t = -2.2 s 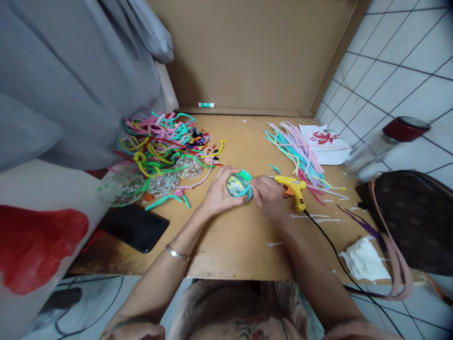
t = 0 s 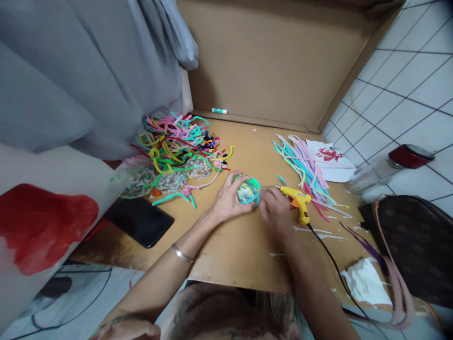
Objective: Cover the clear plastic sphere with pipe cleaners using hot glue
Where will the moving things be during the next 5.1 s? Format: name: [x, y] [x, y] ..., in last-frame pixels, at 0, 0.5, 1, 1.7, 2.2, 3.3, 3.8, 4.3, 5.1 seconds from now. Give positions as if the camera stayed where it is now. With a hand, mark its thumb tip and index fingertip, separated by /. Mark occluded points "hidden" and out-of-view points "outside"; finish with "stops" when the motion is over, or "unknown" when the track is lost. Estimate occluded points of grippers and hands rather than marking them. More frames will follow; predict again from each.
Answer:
clear plastic sphere with pipe cleaner trim: [248, 192] [254, 197] stops
green pipe cleaner: [254, 183] [253, 186] [256, 191] [255, 191] [255, 191] [255, 192] [259, 187] [260, 182] [253, 188]
left hand: [252, 205]/[252, 180] [261, 207]/[263, 188] [246, 197]/[253, 180] [246, 193]/[246, 194] [245, 192]/[246, 193] [243, 198]/[241, 193] [239, 200]/[238, 190] [238, 196]/[244, 168] [237, 193]/[247, 189]
right hand: [264, 198]/[255, 194] [264, 204]/[264, 195] [269, 201]/[262, 192] [271, 197]/[264, 194] [269, 197]/[264, 195] [273, 195]/[271, 196] stops

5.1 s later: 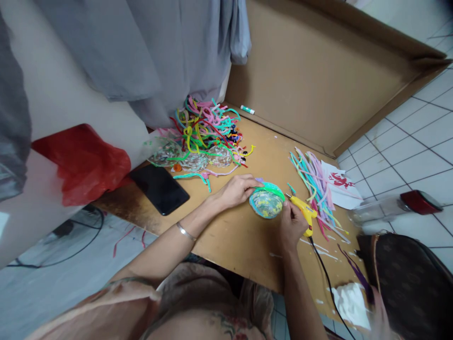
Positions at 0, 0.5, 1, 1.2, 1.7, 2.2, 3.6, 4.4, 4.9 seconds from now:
left hand: [255, 190]/[265, 189] [259, 197]/[266, 191] [260, 187]/[254, 195] [258, 186]/[254, 192] [257, 185]/[255, 191] [256, 193]/[255, 193] [259, 186]/[253, 190] [263, 191]/[263, 181] [266, 195]/[270, 192]
right hand: [286, 203]/[282, 200] [286, 203]/[282, 200] [286, 203]/[281, 201] [286, 203]/[282, 202] [284, 206]/[282, 200] [289, 204]/[287, 204] [289, 205]/[285, 209] [288, 205]/[283, 206] [282, 204]/[276, 202]

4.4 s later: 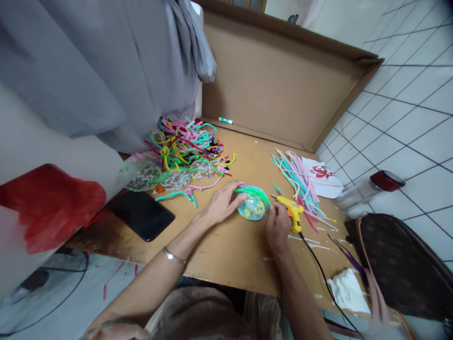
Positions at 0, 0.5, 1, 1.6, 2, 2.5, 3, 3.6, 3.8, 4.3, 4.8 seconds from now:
green pipe cleaner: [255, 192] [256, 198] [257, 200] [256, 202] [257, 199] stops
left hand: [245, 196]/[245, 186] [249, 200]/[253, 195] [251, 202]/[252, 200] [252, 204]/[252, 201] [248, 200]/[251, 199] [248, 199]/[248, 200] [244, 200]/[251, 199] [241, 202]/[243, 201] [240, 204]/[242, 202] stops
right hand: [272, 205]/[269, 207] [266, 206]/[261, 204] [267, 206]/[262, 203] [264, 206]/[258, 205] [271, 203]/[266, 204] [269, 203]/[265, 203] [270, 202]/[268, 205] [271, 202]/[271, 203] stops

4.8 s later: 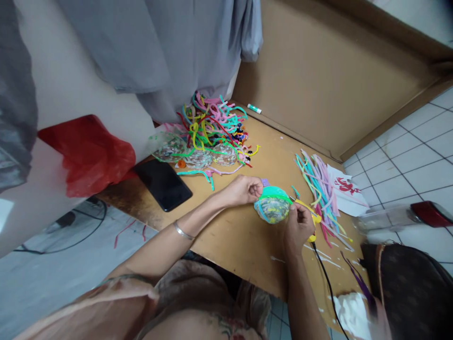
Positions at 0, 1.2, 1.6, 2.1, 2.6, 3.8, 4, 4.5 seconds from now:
clear plastic sphere with pipe cleaner trim: [273, 205] [268, 200] [267, 200] [266, 198] [265, 198] stops
green pipe cleaner: [276, 195] [273, 189] [273, 189] [273, 188] [272, 187] [269, 187] stops
left hand: [261, 200]/[259, 197] [255, 195]/[252, 189] [256, 196]/[251, 188] [258, 192]/[251, 185] [255, 187]/[252, 186] [252, 185]/[251, 185] stops
right hand: [293, 205]/[291, 207] [287, 204]/[285, 204] [286, 205]/[281, 203] [283, 206]/[278, 203] [284, 206]/[281, 203] [281, 205]/[277, 202] stops

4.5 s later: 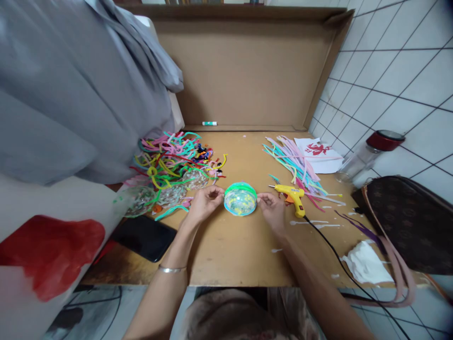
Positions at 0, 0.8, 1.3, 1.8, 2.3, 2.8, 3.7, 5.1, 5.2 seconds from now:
green pipe cleaner: [241, 188] [241, 188] [241, 188] [242, 188] [241, 187] [239, 187] [236, 194] [237, 198] [238, 197]
left hand: [223, 195]/[225, 196] [225, 195]/[226, 196] [228, 198]/[228, 197] [228, 198]/[227, 196] [224, 197]/[226, 201] [220, 200]/[223, 201] [223, 194]/[217, 208] [228, 199]/[221, 197] [228, 198]/[222, 198]
right hand: [258, 198]/[256, 198] [259, 201]/[256, 201] [258, 199]/[258, 199] [259, 199]/[259, 200] [259, 199]/[258, 199] [256, 203]/[254, 200] [241, 215]/[248, 202] [253, 203]/[251, 208] [254, 203]/[251, 208]

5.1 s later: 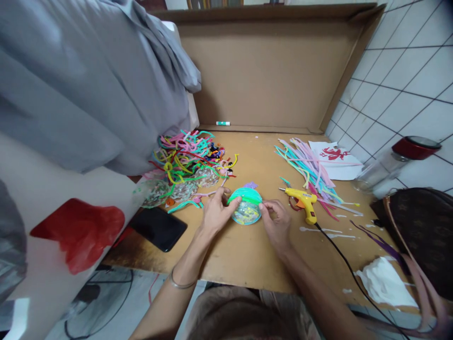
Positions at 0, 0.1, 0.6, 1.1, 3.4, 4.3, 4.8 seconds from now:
left hand: [238, 199]/[231, 196] [238, 198]/[232, 197] [240, 199]/[247, 194] [250, 201]/[250, 197] [243, 195]/[246, 191] stops

